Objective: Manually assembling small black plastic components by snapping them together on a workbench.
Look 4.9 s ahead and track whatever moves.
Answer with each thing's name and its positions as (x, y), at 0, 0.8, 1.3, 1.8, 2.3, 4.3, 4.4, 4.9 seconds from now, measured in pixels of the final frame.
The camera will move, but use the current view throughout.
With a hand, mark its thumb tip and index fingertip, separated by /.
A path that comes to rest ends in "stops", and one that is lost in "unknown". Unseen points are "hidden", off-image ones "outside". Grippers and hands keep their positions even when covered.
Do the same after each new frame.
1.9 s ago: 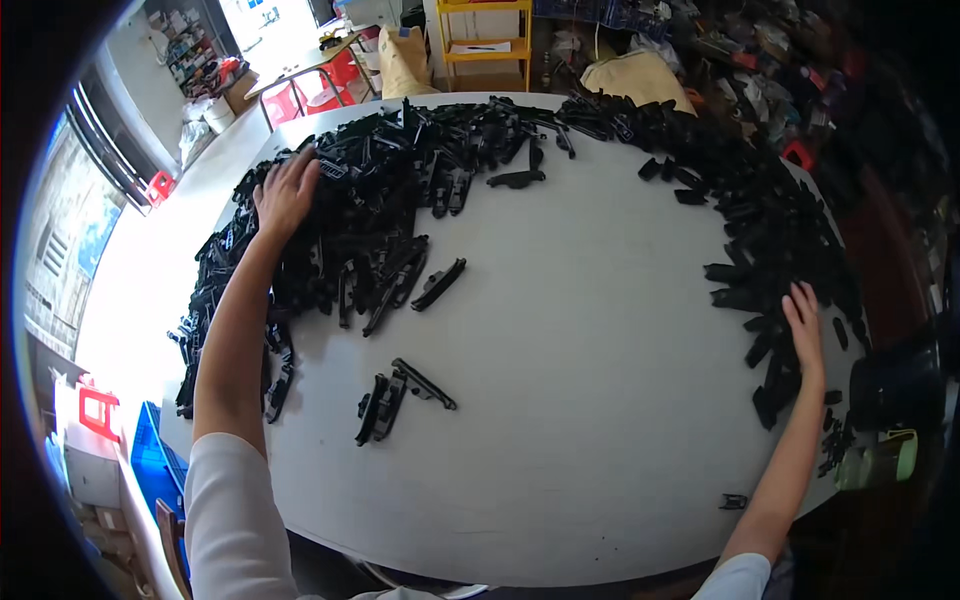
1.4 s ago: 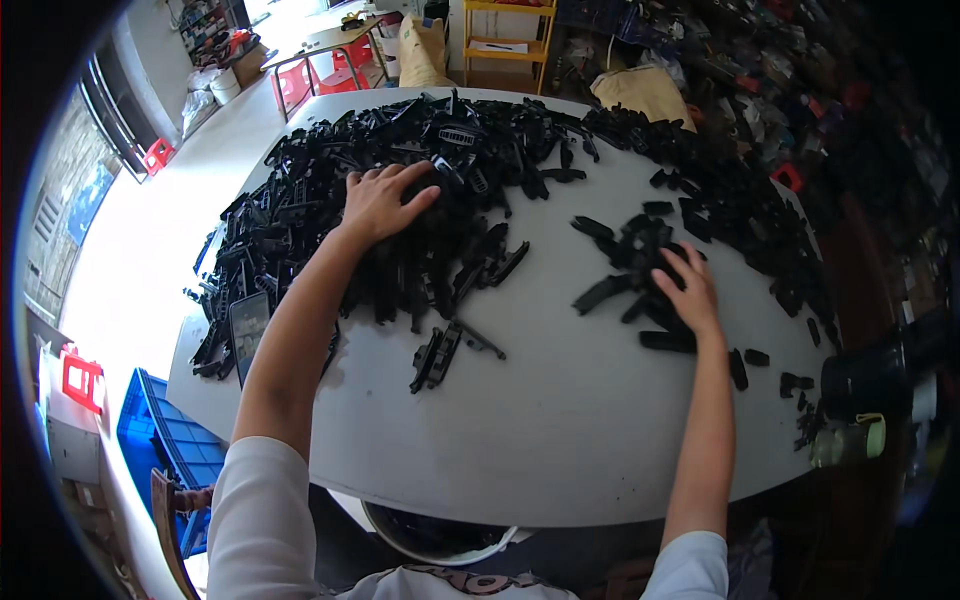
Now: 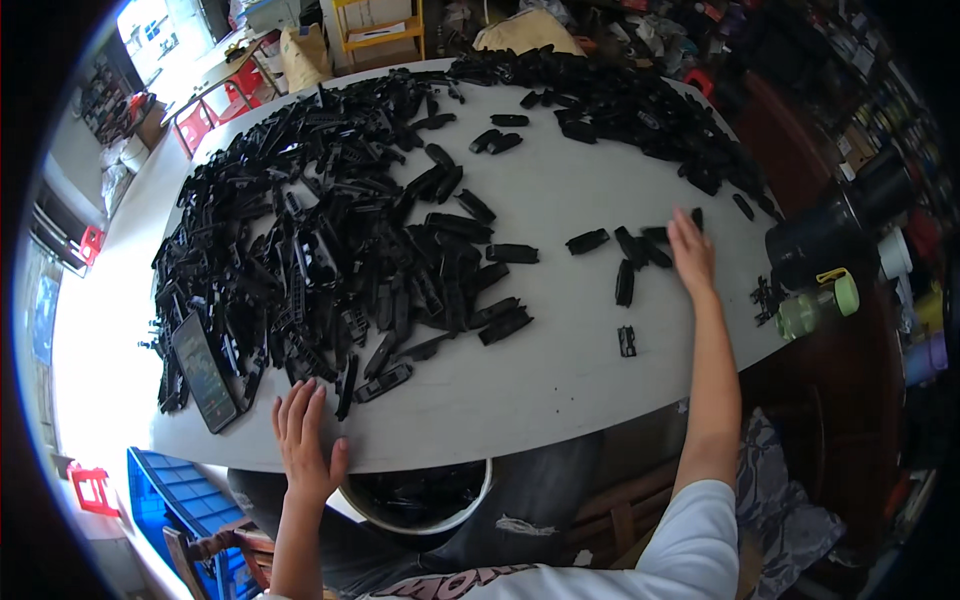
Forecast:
small bunch of black plastic covers: (638, 250) (492, 318) hidden hidden hidden hidden hidden hidden
long black plastic part: (384, 382) (380, 393) (382, 407) (355, 464) (396, 492) hidden hidden hidden
short black plastic cover: hidden hidden (469, 377) (501, 344) (404, 501) hidden hidden hidden
long black plastic part: hidden hidden (352, 384) (352, 384) (352, 384) (394, 473) (387, 479) hidden
short black plastic cover: hidden hidden hidden (445, 422) (445, 422) (382, 502) (376, 501) hidden
left hand: (343, 438)/(320, 389) (369, 443)/(368, 406) (381, 434)/(375, 406) (369, 487)/(349, 452) (409, 516)/(405, 482) (385, 484)/(399, 471) (407, 501)/(399, 474) (362, 476)/(344, 461)
right hand: (669, 227)/(676, 209) (457, 287)/(471, 252) (470, 381)/(476, 359) (507, 370)/(517, 357) (394, 493)/(405, 465) (405, 486)/(413, 470) (394, 491)/(406, 460) (417, 465)/(412, 451)

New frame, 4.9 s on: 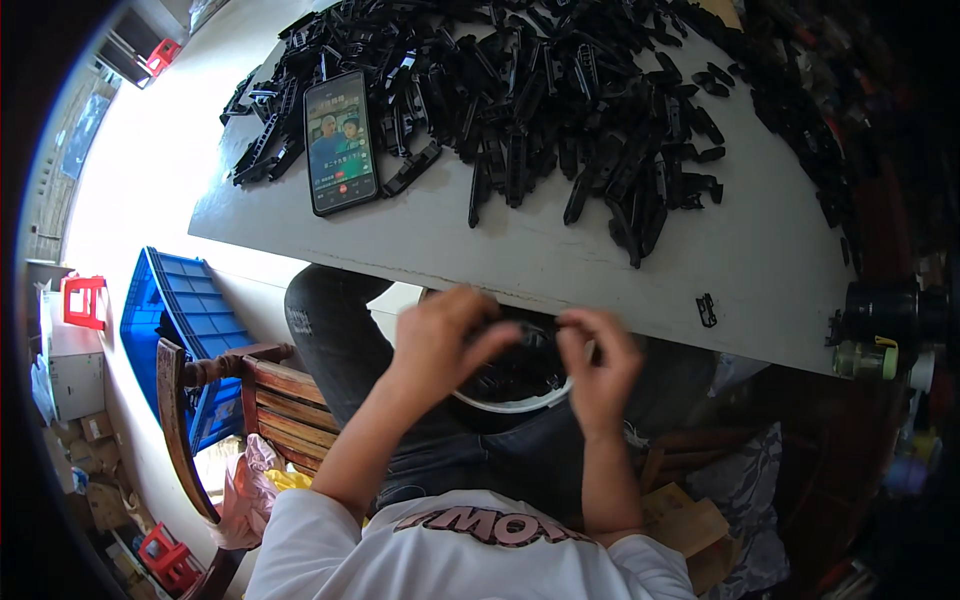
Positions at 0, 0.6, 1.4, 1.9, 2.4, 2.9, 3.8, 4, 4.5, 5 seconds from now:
long black plastic part: (477, 195) (451, 219) (572, 345) hidden hidden hidden hidden hidden hidden hidden
short black plastic cover: hidden (671, 267) (595, 354) hidden hidden hidden hidden hidden hidden hidden
long black plastic part: hidden hidden (624, 239) (624, 239) (631, 260) (604, 273) (609, 319) hidden hidden hidden
short black plastic cover: hidden hidden hidden (666, 235) (679, 269) (636, 313) (623, 331) hidden hidden hidden
long black plastic part: hidden hidden hidden hidden hidden hidden hidden hidden (503, 152) (565, 232)
short black plastic cover: hidden hidden hidden hidden hidden hidden hidden hidden (655, 230) (581, 284)
left hand: (508, 321)/(487, 298) (451, 241)/(438, 225) (565, 379)/(570, 334) (617, 273)/(612, 245) (632, 296)/(630, 246) (594, 276)/(596, 264) (594, 349)/(604, 310) (590, 301)/(592, 276) (524, 184)/(511, 166) (535, 225)/(548, 209)
right hand: (577, 326)/(579, 309) (659, 275)/(669, 258) (572, 358)/(605, 319) (650, 227)/(661, 219) (702, 261)/(691, 252) (671, 305)/(653, 293) (622, 322)/(619, 287) (650, 285)/(647, 270) (644, 237)/(660, 216) (602, 277)/(597, 247)

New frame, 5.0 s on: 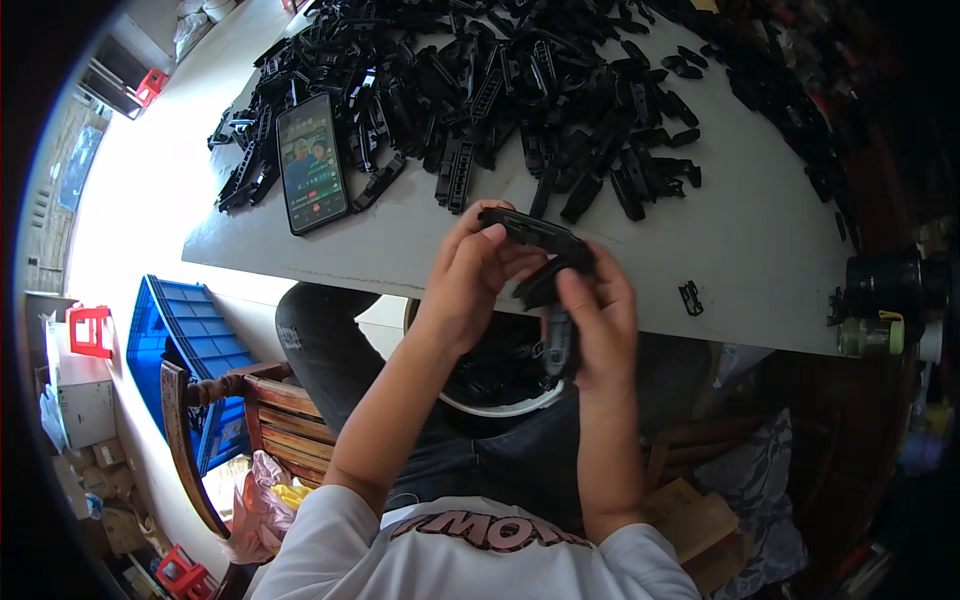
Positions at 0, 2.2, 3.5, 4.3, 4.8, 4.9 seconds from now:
long black plastic part: hidden (436, 175) (440, 199) (488, 311) hidden hidden
short black plastic cover: hidden hidden (552, 206) (541, 312) hidden hidden
long black plastic part: (379, 181) (379, 181) (379, 181) (379, 181) (401, 184) (408, 197)
left hand: (496, 226)/(510, 208) (500, 278)/(515, 267) (452, 214)/(449, 198) (515, 337)/(520, 289) (378, 210)/(380, 193) (389, 218)/(389, 196)
right hand: (568, 271)/(564, 242) (535, 330)/(520, 333) (567, 221)/(557, 193) (517, 308)/(528, 272) (599, 205)/(585, 178) (602, 209)/(584, 186)

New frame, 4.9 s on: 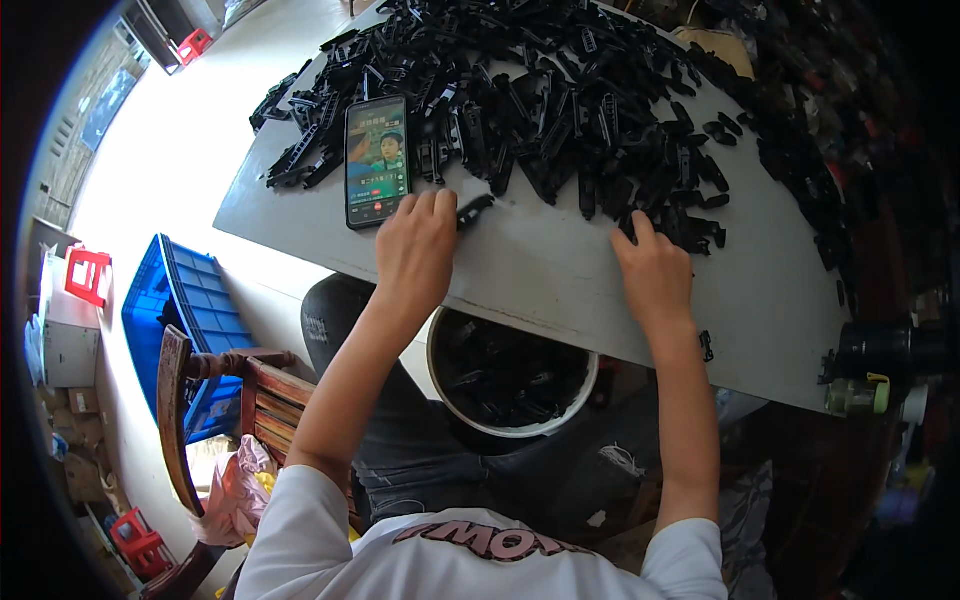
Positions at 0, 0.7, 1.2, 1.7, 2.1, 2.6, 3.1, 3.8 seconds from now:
long black plastic part: (466, 214) (566, 326) hidden hidden hidden hidden hidden hidden
short black plastic cover: (630, 228) (594, 338) hidden hidden hidden hidden hidden hidden
long black plastic part: hidden hidden hidden (564, 216) (565, 239) (607, 287) (619, 344) hidden
short black plastic cover: hidden (667, 251) (667, 251) (666, 252) (663, 267) (683, 330) (639, 362) hidden
long black plastic part: hidden hidden hidden hidden hidden (543, 213) (543, 213) (530, 189)
left hand: (443, 231)/(448, 210) (554, 354)/(556, 317) (531, 226)/(525, 182) (527, 236)/(523, 190) (551, 247)/(566, 217) (608, 307)/(604, 277) (615, 379)/(626, 336) (544, 205)/(550, 192)
right hand: (634, 255)/(622, 232) (579, 336)/(602, 298) (544, 350)/(559, 334) (662, 264)/(674, 249) (660, 278)/(669, 261) (715, 325)/(692, 317) (628, 347)/(651, 323) (667, 227)/(684, 215)

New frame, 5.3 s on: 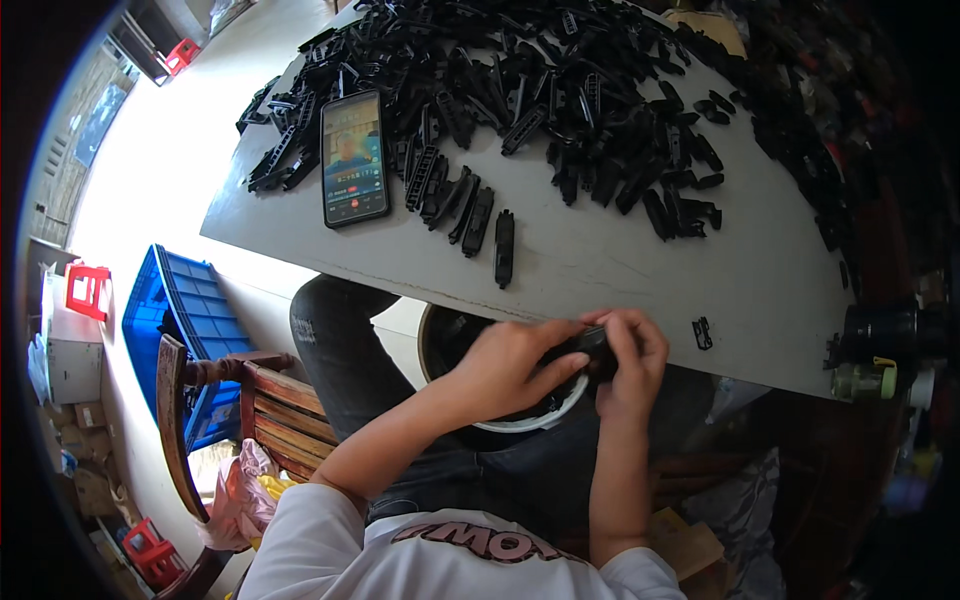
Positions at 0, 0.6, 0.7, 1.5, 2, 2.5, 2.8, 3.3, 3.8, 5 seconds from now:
long black plastic part: (504, 247) (524, 279) (521, 281) (507, 391) hidden hidden hidden hidden hidden hidden
short black plastic cover: hidden (659, 221) (638, 258) (541, 389) hidden hidden hidden hidden hidden hidden
long black plastic part: (463, 208) (463, 208) (463, 208) (463, 208) (456, 206) (461, 228) (478, 270) (541, 343) hidden hidden
short black plastic cover: hidden hidden hidden hidden hidden (614, 239) (598, 271) (559, 355) hidden hidden
long black plastic part: hidden hidden hidden hidden hidden (438, 210) (438, 210) (438, 210) (447, 209) (537, 353)
short black plastic cover: hidden hidden hidden hidden hidden hidden (618, 230) (618, 230) (618, 230) (571, 373)
left hand: (580, 365)/(585, 323) (536, 296)/(530, 263) (538, 311)/(530, 284) (520, 406)/(519, 379) (463, 245)/(464, 213) (450, 248)/(451, 225) (489, 296)/(477, 266) (537, 377)/(540, 331) (453, 231)/(435, 206) (541, 379)/(542, 337)
right hand: (607, 318)/(611, 312) (649, 233)/(658, 214) (647, 259)/(658, 229) (526, 385)/(532, 365) (642, 298)/(644, 279) (615, 256)/(623, 224) (612, 279)/(612, 254) (550, 349)/(578, 320) (650, 250)/(652, 229) (555, 368)/(578, 341)

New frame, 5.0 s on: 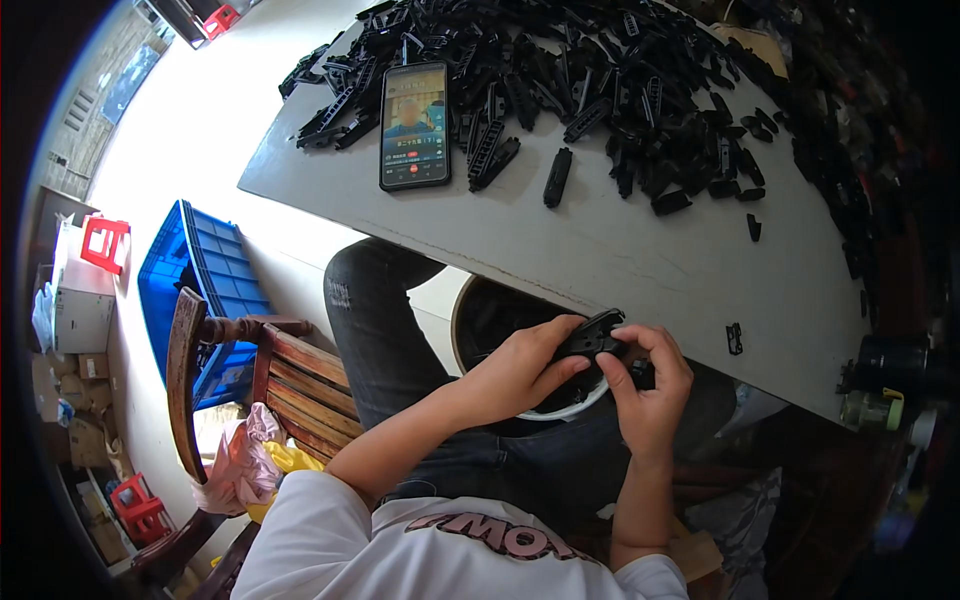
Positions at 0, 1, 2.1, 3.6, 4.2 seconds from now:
long black plastic part: (557, 177) (557, 166) (603, 316) hidden hidden
short black plastic cover: (670, 202) (673, 201) (628, 336) hidden hidden
long black plastic part: hidden hidden hidden (568, 223) (561, 268)
left hand: (584, 363)/(586, 322) (544, 191)/(567, 170) (597, 349)/(603, 303) (567, 256)/(583, 214) (539, 281)/(557, 253)
right hand: (600, 353)/(624, 328) (683, 221)/(680, 196) (615, 332)/(619, 311) (747, 216)/(752, 186) (725, 250)/(732, 233)

